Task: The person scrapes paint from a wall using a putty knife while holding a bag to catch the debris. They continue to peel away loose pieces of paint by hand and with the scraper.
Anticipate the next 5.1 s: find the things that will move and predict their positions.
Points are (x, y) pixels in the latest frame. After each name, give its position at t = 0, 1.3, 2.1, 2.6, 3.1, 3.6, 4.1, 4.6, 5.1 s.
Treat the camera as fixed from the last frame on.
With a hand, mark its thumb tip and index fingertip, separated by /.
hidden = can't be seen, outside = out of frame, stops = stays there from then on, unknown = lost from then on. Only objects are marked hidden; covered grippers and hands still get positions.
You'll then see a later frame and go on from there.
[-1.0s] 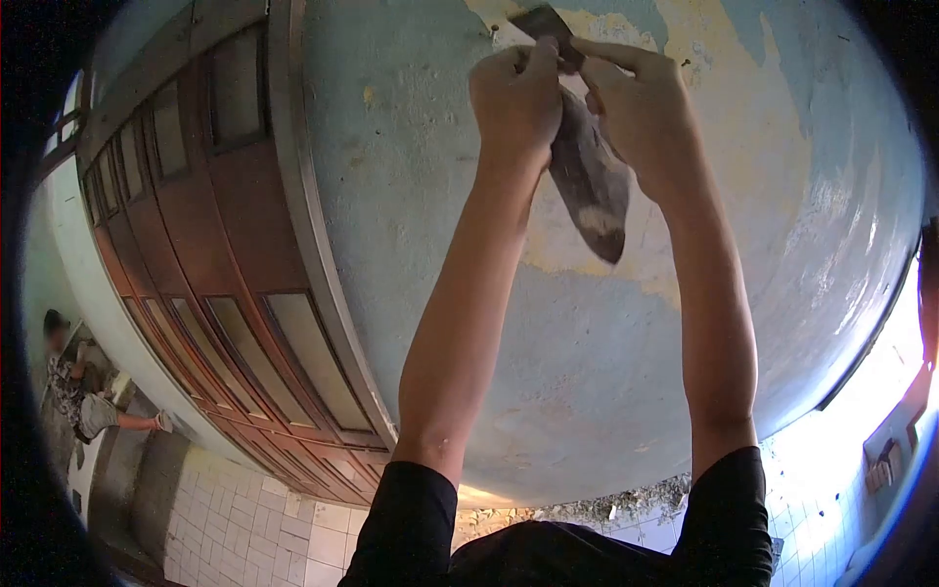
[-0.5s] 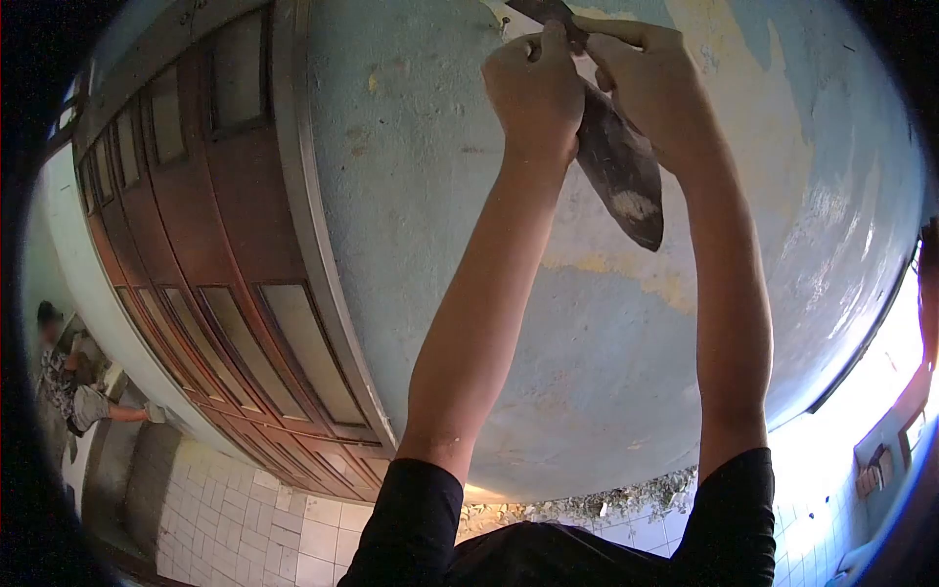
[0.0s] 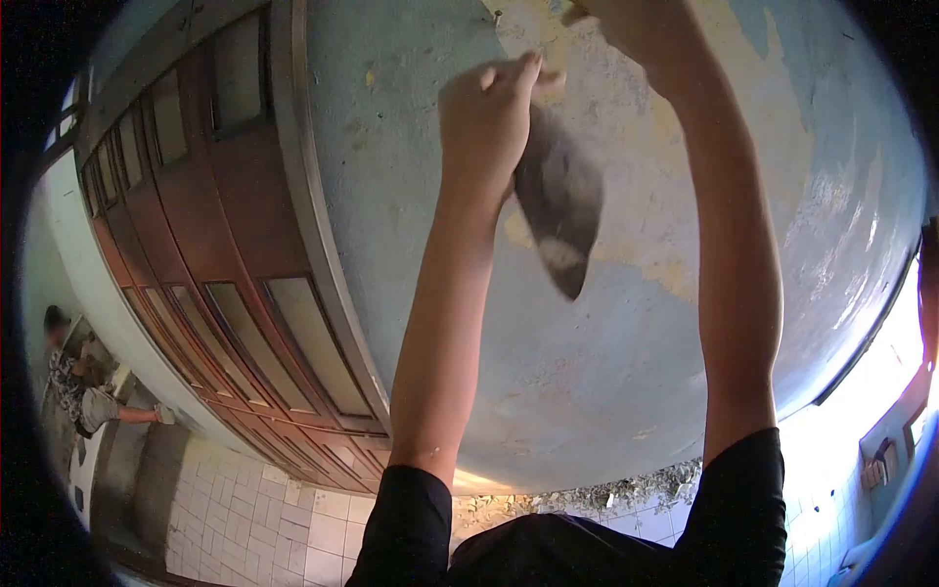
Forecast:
metal putty knife: hidden (551, 57) (539, 56) (501, 30) (503, 36) (447, 19) (495, 56) (439, 55) (467, 38)
pointed metal trowel: (556, 194) (546, 285) (539, 300) (530, 295) (444, 301) (424, 292) (417, 300) (394, 311) (412, 307)
large paint flake: hidden (486, 60) (480, 59) (470, 61) (447, 50) (394, 72) (403, 70) (389, 100) (338, 182)
left hand: (532, 59)/(550, 80) (561, 163)/(549, 179) (549, 165)/(538, 183) (534, 156)/(518, 175) (443, 165)/(410, 167) (439, 156)/(373, 140) (450, 165)/(382, 142) (419, 178)/(359, 167) (454, 172)/(388, 187)
right hand: outside (572, 57)/(583, 63) (557, 58)/(561, 69) (514, 21)/(518, 38) (510, 38)/(515, 43) (475, 24)/(491, 33) (524, 59)/(531, 68) (462, 56)/(476, 65) (500, 61)/(497, 59)

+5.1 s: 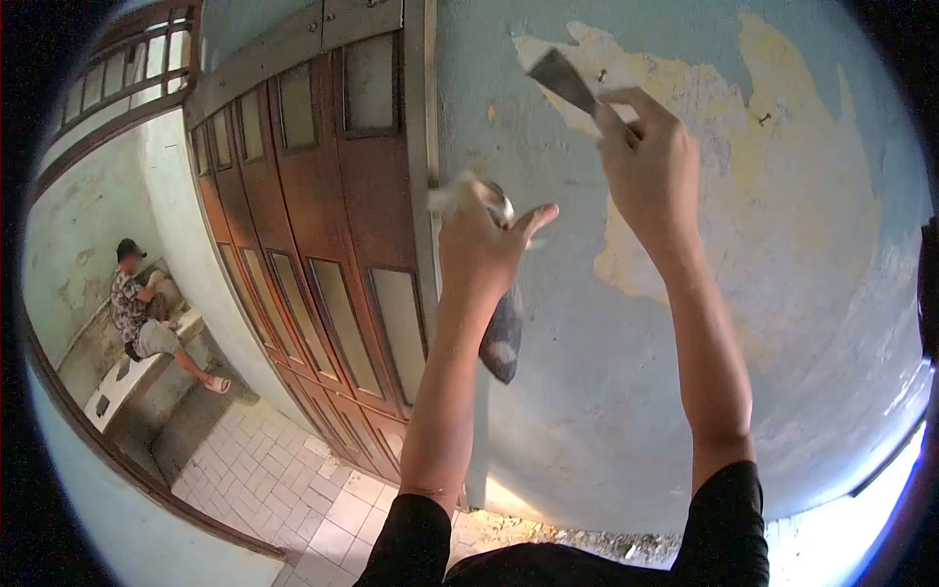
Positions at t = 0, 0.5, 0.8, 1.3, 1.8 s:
metal putty knife: (578, 94) (606, 86) (596, 67) (653, 138) (694, 207)
pointed metal trowel: (503, 316) (511, 298) (502, 282) (502, 275) (497, 273)
left hand: (558, 207)/(500, 210) (590, 197)/(520, 164) (588, 200)/(511, 166) (589, 200)/(520, 165) (591, 199)/(519, 162)
right hand: (604, 118)/(602, 116) (629, 117)/(627, 114) (626, 83)/(625, 83) (583, 38)/(575, 34) (711, 231)/(717, 233)

